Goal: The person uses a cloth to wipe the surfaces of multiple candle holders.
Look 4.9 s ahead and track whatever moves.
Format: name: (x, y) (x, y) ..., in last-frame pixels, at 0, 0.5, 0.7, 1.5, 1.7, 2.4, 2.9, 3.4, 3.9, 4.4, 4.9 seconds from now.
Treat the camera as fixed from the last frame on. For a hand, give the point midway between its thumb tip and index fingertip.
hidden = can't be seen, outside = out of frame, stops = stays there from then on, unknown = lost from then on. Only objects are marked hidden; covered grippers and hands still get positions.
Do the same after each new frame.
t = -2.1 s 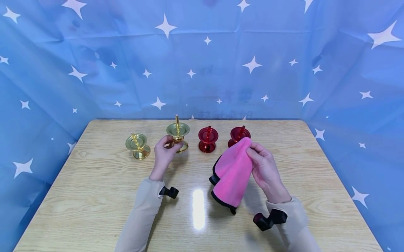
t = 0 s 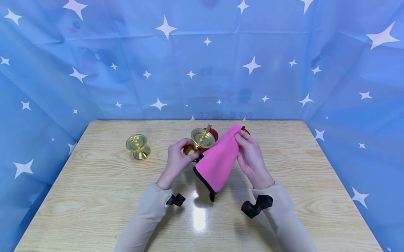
pink cloth with black trim: (218, 163) (216, 161) (216, 163) (225, 167) (222, 166) (230, 169) (226, 168) (229, 161) (227, 168) stops
gold candle holder: (200, 143) (203, 146) (203, 146) (209, 150) (207, 149) (211, 152) stops
left hand: (203, 149) (208, 154) (209, 154) (213, 156) (213, 156) (216, 159) stops
right hand: (240, 133) (233, 131) (227, 132) (225, 139) (230, 140) (229, 145) (228, 140) (238, 134) (226, 143) (226, 144) (229, 149)

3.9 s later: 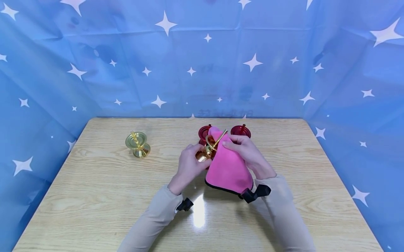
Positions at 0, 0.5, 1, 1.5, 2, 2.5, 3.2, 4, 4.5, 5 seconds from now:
pink cloth with black trim: (227, 167) (227, 167) (227, 167) (225, 167) (234, 152) (233, 168) (226, 171) (229, 157) (232, 160) (232, 180)
gold candle holder: (210, 148) (210, 149) (211, 150) (210, 150) (210, 148) (208, 146) (206, 146) (214, 162) (212, 157) (212, 147)
left hand: (214, 156) (215, 157) (215, 158) (215, 157) (212, 156) (211, 153) (211, 151) (218, 166) (216, 161) (214, 151)
right hand: (227, 141) (227, 143) (229, 148) (227, 144) (246, 128) (230, 146) (225, 149) (237, 145) (237, 147) (229, 152)

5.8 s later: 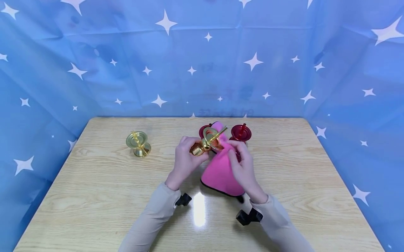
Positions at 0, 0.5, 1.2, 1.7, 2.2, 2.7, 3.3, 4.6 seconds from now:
pink cloth with black trim: (221, 170) (214, 177) (217, 176) (220, 176) (222, 174) (228, 171) (222, 174) (227, 176)
gold candle holder: (206, 143) (212, 141) (221, 141) (225, 141) (227, 139) (227, 141) (216, 131) (222, 137)
left hand: (210, 148) (216, 147) (220, 150) (219, 149) (220, 146) (220, 147) (212, 142) (215, 146)
right hand: (231, 146) (226, 146) (232, 145) (235, 143) (239, 142) (234, 138) (229, 147) (230, 143)

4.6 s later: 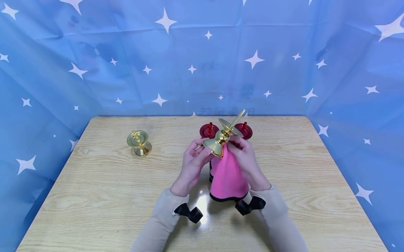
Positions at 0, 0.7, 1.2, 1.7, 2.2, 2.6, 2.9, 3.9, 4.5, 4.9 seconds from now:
pink cloth with black trim: (227, 175) (220, 175) (213, 178) (213, 176) (216, 175) (215, 175) (217, 176) (225, 174) stops
gold candle holder: (222, 137) (217, 131) (211, 128) (213, 131) (205, 137) (204, 136) (188, 133) (176, 133) stops
left hand: (215, 145) (212, 141) (208, 140) (211, 141) (214, 138) (211, 139) (198, 136) (183, 136) stops
right hand: (230, 142) (227, 144) (230, 145) (232, 145) (233, 144) (230, 144) (232, 145) (241, 144) stops

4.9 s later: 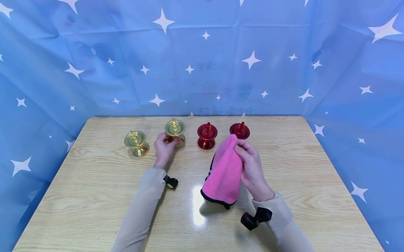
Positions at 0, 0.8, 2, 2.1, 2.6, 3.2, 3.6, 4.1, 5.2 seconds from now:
left hand: (182, 137) (182, 140) (170, 147) (167, 149) (150, 153) (142, 149) stops

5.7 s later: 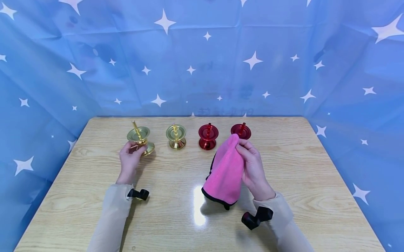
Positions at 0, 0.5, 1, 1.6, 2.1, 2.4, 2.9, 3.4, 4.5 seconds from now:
pink cloth with black trim: (224, 174) (225, 173) (225, 171) (224, 169) (219, 164) (216, 159) (211, 157) (217, 160) (221, 166)
gold candle holder: (140, 140) (143, 138) (151, 137) (165, 139) (185, 143) (195, 144) (197, 144) (199, 146) (204, 147)
left hand: (148, 145) (152, 144) (159, 143) (171, 146) (191, 149) (199, 151) (204, 152) (207, 153) (211, 156)
right hand: (241, 142) (243, 142) (243, 140) (242, 137) (239, 131) (236, 124) (221, 124) (215, 134) (222, 138)

